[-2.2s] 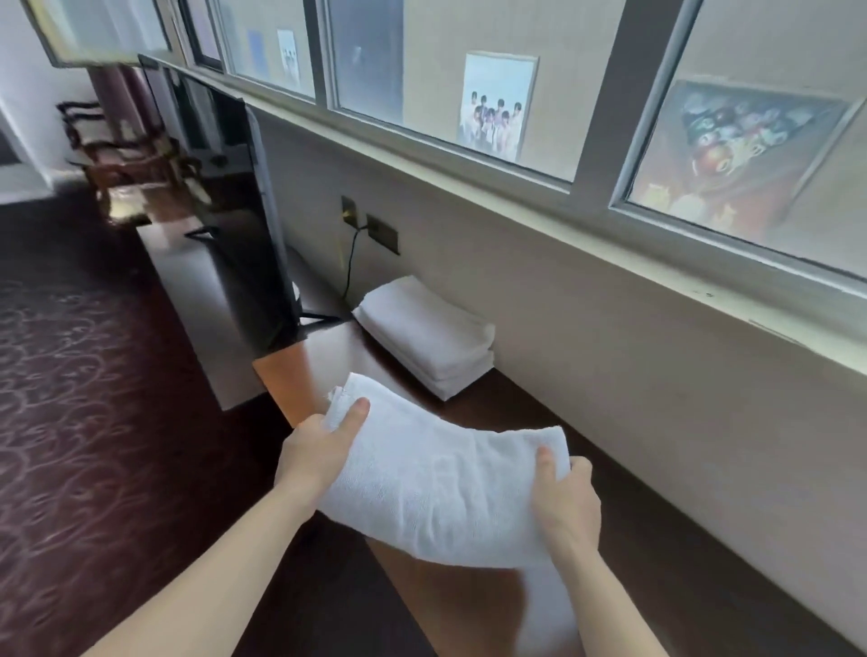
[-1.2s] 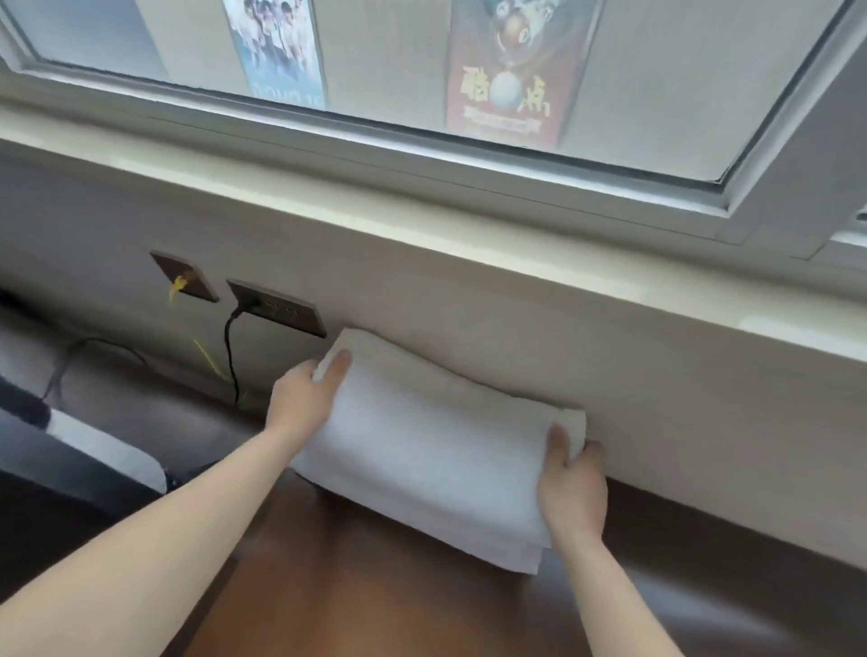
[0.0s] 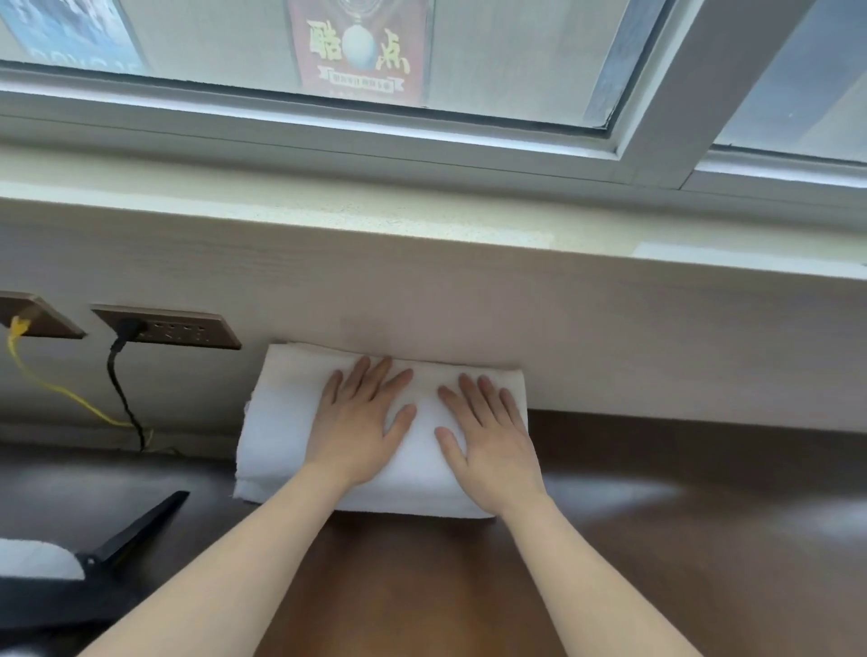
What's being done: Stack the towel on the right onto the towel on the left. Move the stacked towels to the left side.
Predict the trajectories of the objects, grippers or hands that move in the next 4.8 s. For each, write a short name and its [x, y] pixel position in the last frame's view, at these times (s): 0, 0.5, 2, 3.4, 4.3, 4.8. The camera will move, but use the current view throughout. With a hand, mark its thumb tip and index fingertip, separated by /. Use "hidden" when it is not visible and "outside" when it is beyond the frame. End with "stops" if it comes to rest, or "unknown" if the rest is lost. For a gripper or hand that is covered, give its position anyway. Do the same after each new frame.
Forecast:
plain folded white towel: [400, 427] [376, 414] stops
embossed folded white towel: hidden outside outside outside [711, 651] [472, 488]
left hand: [408, 405]/[405, 366] [605, 522]/[568, 455] outside outside outside [325, 494]/[327, 556]
right hand: [442, 427]/[445, 390] [632, 510]/[642, 458] outside outside outside/[816, 474] [628, 397]/[622, 386]

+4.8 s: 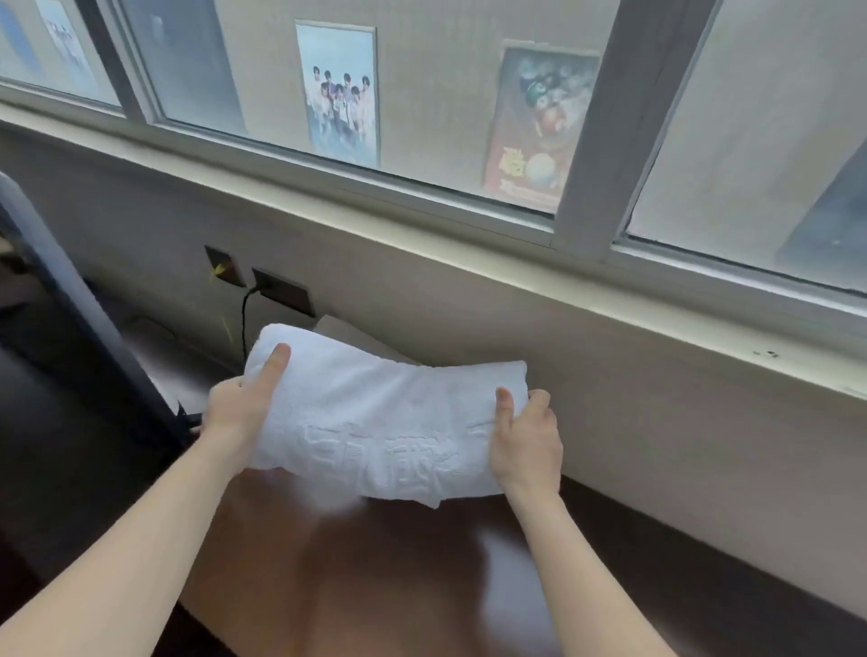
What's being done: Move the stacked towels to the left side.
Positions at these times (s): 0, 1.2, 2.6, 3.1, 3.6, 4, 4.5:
embossed folded white towel: [386, 423] [359, 355] [352, 363] [339, 358] [355, 371] [342, 364] [338, 354]
left hand: [284, 344]/[274, 387] [319, 299]/[314, 313] [360, 353]/[381, 340] [348, 341]/[360, 328] [312, 323]/[288, 340] [294, 318]/[288, 339] [297, 314]/[292, 330]
right hand: [508, 391]/[527, 399] [478, 380]/[491, 407] [399, 371]/[420, 353] [440, 378]/[485, 381] [465, 398]/[465, 417] [448, 393]/[458, 400] [447, 396]/[456, 399]

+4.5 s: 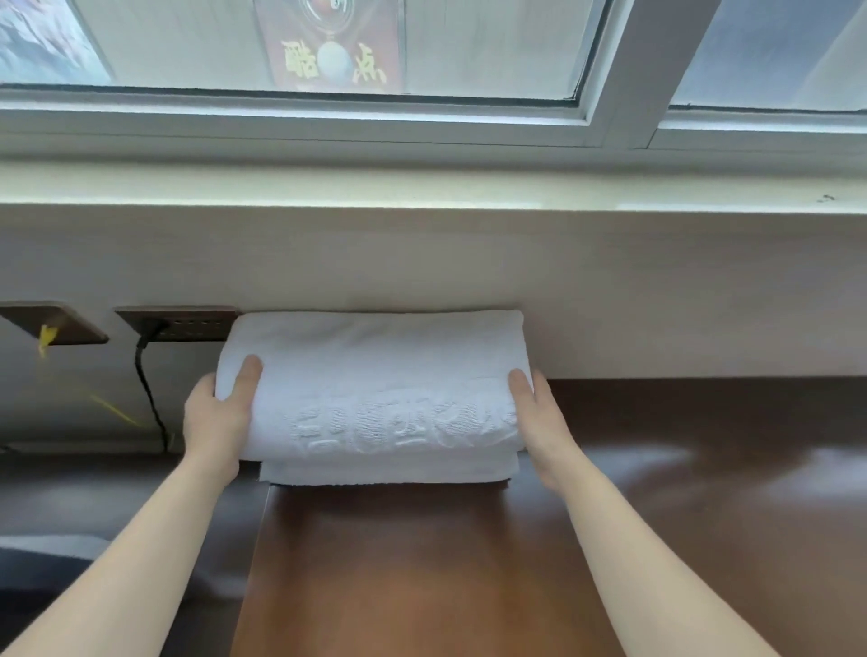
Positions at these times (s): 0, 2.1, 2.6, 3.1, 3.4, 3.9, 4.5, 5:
embossed folded white towel: [377, 383] [413, 385] [453, 375] [464, 365] [478, 362] [481, 377] [467, 379] [456, 388]
right hand: [513, 367]/[507, 363] [538, 425]/[521, 425] [536, 419]/[524, 420] [532, 411]/[530, 424] [548, 420]/[546, 431] [555, 435]/[558, 435] [578, 375]/[555, 370] [562, 347]/[550, 335]

